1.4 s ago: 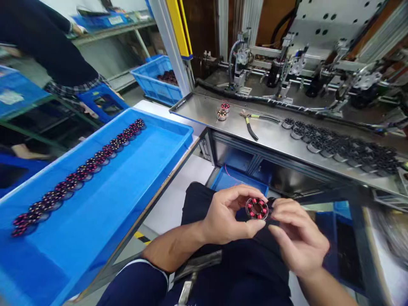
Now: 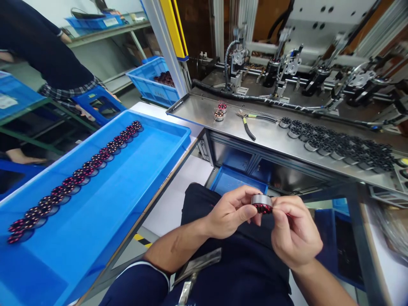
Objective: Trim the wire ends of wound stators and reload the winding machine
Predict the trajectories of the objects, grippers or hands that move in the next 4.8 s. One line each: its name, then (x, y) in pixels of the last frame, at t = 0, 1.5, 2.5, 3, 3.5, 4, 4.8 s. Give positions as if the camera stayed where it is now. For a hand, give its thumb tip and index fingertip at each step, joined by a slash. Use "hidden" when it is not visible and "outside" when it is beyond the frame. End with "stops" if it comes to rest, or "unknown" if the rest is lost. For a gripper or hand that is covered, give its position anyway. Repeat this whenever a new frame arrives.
stator with red windings: (262, 204) (265, 212) (269, 212) (266, 206) (264, 210) (261, 220) (267, 218)
left hand: (256, 211)/(264, 200) (258, 218)/(272, 220) (269, 223)/(269, 198) (272, 238)/(266, 201) (269, 230)/(256, 194) (264, 241)/(261, 219) (261, 195)/(282, 236)
right hand: (274, 209)/(272, 212) (278, 204)/(274, 216) (274, 223)/(281, 210) (280, 214)/(278, 216) (270, 204)/(267, 208) (275, 211)/(271, 214) (292, 224)/(283, 225)

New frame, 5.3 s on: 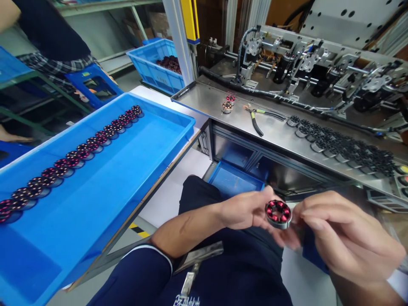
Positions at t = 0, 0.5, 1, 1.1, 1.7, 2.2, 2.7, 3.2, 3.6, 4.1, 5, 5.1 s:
stator with red windings: (278, 213) (282, 202) (275, 190) (273, 191) (288, 205) (270, 196) (271, 200) (268, 199) (267, 206) (264, 201) (266, 198) (269, 199)
left hand: (271, 189)/(295, 220) (285, 242)/(274, 189) (279, 211)/(274, 188) (278, 208)/(272, 186) (282, 232)/(282, 169) (277, 203)/(281, 187) (265, 199)/(279, 195) (259, 198)/(275, 194) (274, 217)/(280, 201) (272, 216)/(273, 195) (272, 210)/(276, 193) (273, 212)/(280, 195)
right hand: (303, 219)/(300, 219) (303, 205)/(301, 213) (287, 203)/(286, 218) (279, 204)/(277, 222) (300, 216)/(276, 202) (301, 226)/(315, 203) (285, 200)/(284, 201) (274, 204)/(269, 203) (287, 200)/(286, 204) (296, 204)/(294, 207) (308, 204)/(310, 197) (285, 222)/(296, 207)

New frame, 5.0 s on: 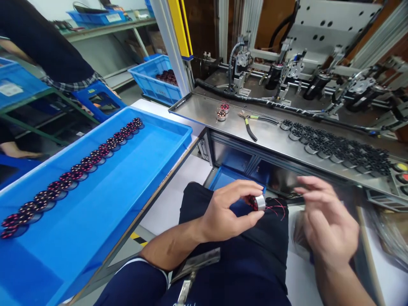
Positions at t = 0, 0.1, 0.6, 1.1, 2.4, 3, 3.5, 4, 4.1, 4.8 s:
stator with red windings: (257, 202) (260, 203) (250, 208) (231, 193) (244, 195) (244, 196) (249, 202) stops
green and black wire cutters: (249, 120) (249, 120) (249, 120) (249, 120) (262, 219) (264, 222) (265, 222) (265, 221) (265, 221) (270, 209)
left hand: (264, 214)/(266, 197) (265, 215)/(270, 199) (251, 224)/(257, 212) (234, 209)/(236, 199) (249, 207)/(250, 194) (250, 207)/(252, 194) (255, 214)/(256, 202) (256, 219)/(258, 195) stops
right hand: (298, 206)/(300, 199) (276, 225)/(284, 209) (270, 209)/(270, 212) (242, 131)/(251, 118) (261, 240)/(258, 211) (262, 234)/(258, 211) (265, 235)/(262, 211) (265, 236)/(263, 208) (265, 235)/(263, 208) (265, 223)/(266, 200)

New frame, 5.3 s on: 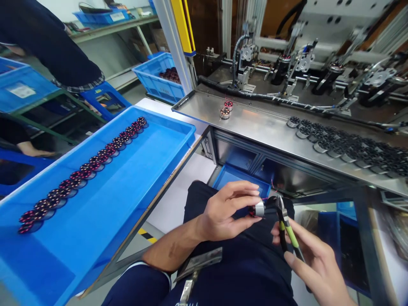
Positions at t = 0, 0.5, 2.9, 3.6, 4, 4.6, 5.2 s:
stator with red windings: (257, 208) (258, 203) (148, 123) stops
stator with copper windings: (225, 113) (225, 113) (225, 113) (225, 113) (223, 113) (257, 204) (259, 203)
green and black wire cutters: (286, 225) (280, 238) (254, 116) (252, 117) (257, 118) stops
left hand: (261, 218)/(265, 202) (251, 206)/(260, 199) (149, 119)/(144, 117) (209, 108)/(208, 104) (228, 106)/(225, 101) (263, 220)/(264, 199) (266, 214)/(264, 194)
right hand: (284, 248)/(283, 219) (285, 269)/(272, 228) (251, 120)/(258, 117) (252, 121)/(256, 119) (255, 114)/(261, 109) (277, 219)/(279, 234) (256, 244)/(257, 241)

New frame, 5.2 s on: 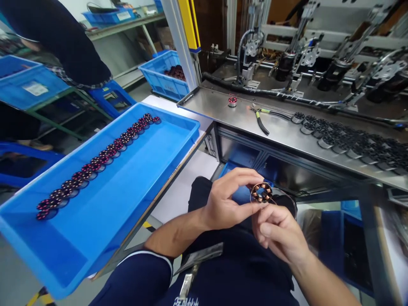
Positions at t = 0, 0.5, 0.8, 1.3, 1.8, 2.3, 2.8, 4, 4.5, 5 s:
stator with copper windings: (261, 193) (260, 195) (260, 193) (263, 198) (263, 203) (263, 204) (258, 198) (261, 203) (266, 210) (269, 207)
left hand: (268, 204)/(266, 183) (266, 214)/(272, 184) (261, 211)/(264, 180) (273, 229)/(275, 188) (269, 211)/(274, 192) (269, 212)/(275, 194) (265, 210)/(268, 188) (268, 219)/(273, 194) (275, 232)/(279, 206) (282, 221)/(275, 195)
right hand: (258, 231)/(259, 228) (274, 201)/(276, 213) (264, 224)/(268, 233) (270, 207)/(274, 214) (274, 209)/(275, 207) (274, 203)/(279, 198) (272, 206)/(274, 206) (274, 220)/(275, 214) (273, 222)/(273, 221) (281, 211)/(280, 211)

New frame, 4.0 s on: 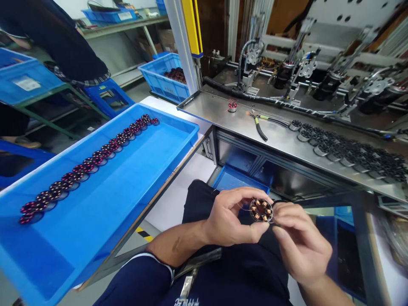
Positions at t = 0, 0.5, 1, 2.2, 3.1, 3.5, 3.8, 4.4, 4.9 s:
stator with copper windings: (261, 210) (265, 218) (268, 214) (276, 218) (277, 215) (279, 213) (276, 207) (272, 209) (280, 225)
left hand: (268, 226)/(273, 202) (275, 240)/(279, 214) (282, 229)/(276, 204) (272, 220)/(269, 205) (272, 207)/(281, 218) (282, 223)/(278, 207) (281, 225)/(276, 202) (279, 232)/(271, 192) (267, 218)/(279, 209)
right hand: (273, 227)/(275, 222) (272, 230)/(273, 229) (280, 219)/(279, 219) (287, 215)/(285, 217) (292, 219)/(289, 220) (285, 224)/(295, 211) (289, 219)/(289, 217) (280, 204)/(276, 213) (296, 222)/(291, 223)

